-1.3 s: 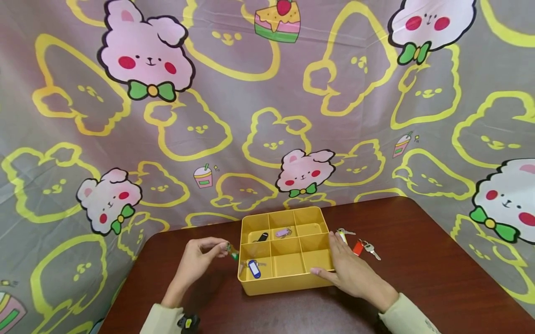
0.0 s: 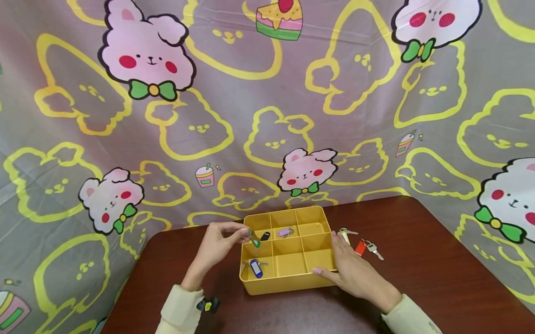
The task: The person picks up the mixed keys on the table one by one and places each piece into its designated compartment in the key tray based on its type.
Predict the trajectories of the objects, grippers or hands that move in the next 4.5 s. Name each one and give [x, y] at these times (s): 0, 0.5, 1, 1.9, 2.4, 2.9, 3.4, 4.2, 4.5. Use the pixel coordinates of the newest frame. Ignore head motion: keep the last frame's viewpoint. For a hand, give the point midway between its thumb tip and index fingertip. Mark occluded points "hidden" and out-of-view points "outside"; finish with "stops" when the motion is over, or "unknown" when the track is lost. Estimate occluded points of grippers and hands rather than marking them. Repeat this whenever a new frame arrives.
key with green tag: [255, 239] [261, 241] [267, 241] [277, 237] [280, 236] [285, 238] [290, 241] [296, 245] [297, 246]
left hand: [249, 232] [255, 231] [262, 229] [275, 225] [278, 224] [283, 225] [288, 228] [295, 233] [297, 235]

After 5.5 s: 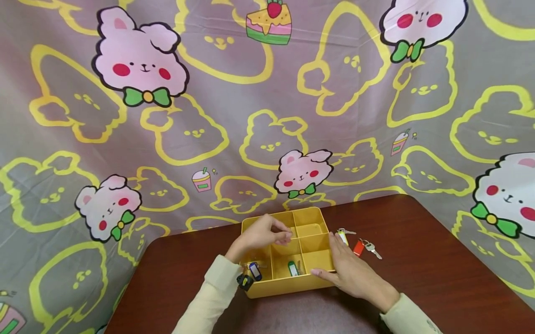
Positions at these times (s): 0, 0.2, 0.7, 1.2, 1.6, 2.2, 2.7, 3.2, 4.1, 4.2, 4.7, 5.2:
left hand: [291, 237] [290, 237] [286, 239] [278, 242] [272, 241] [258, 248] [254, 252] [252, 250] [256, 260] unknown

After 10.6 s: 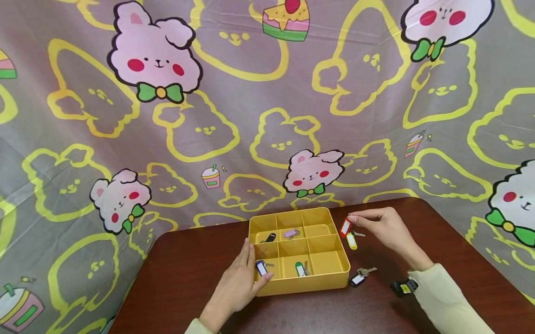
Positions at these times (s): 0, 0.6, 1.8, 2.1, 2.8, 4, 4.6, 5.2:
key with red tag: [345, 227] [335, 223] [321, 215] [316, 212] [311, 208] [311, 217] [317, 233] [317, 233]
right hand: [349, 219] [341, 214] [324, 204] [319, 200] [315, 199] [313, 208] stops

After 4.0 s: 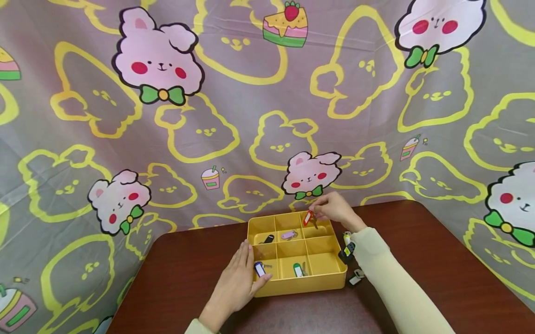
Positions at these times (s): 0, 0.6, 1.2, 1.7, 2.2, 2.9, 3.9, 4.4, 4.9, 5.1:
key with red tag: [308, 218] [315, 234] stops
right hand: [310, 209] [309, 209] [313, 210] [321, 211] [329, 216] [335, 219] [342, 230] [342, 234] stops

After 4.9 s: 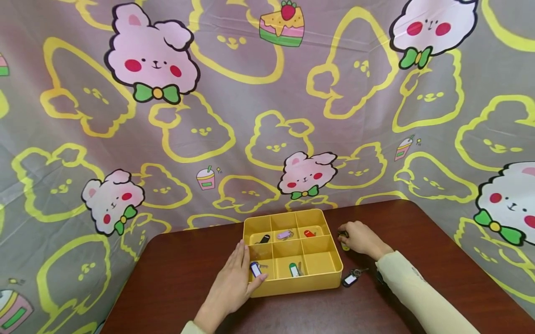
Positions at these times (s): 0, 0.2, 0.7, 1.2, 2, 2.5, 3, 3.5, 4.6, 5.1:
key with yellow tag: [345, 244] [345, 243] [346, 242] [347, 242] [348, 244] [340, 236] [336, 233] [333, 229] [333, 223] [328, 226]
right hand: [338, 236] [339, 236] [340, 238] [341, 237] [340, 236] [337, 229] [333, 226] [333, 221] [331, 215] [327, 213]

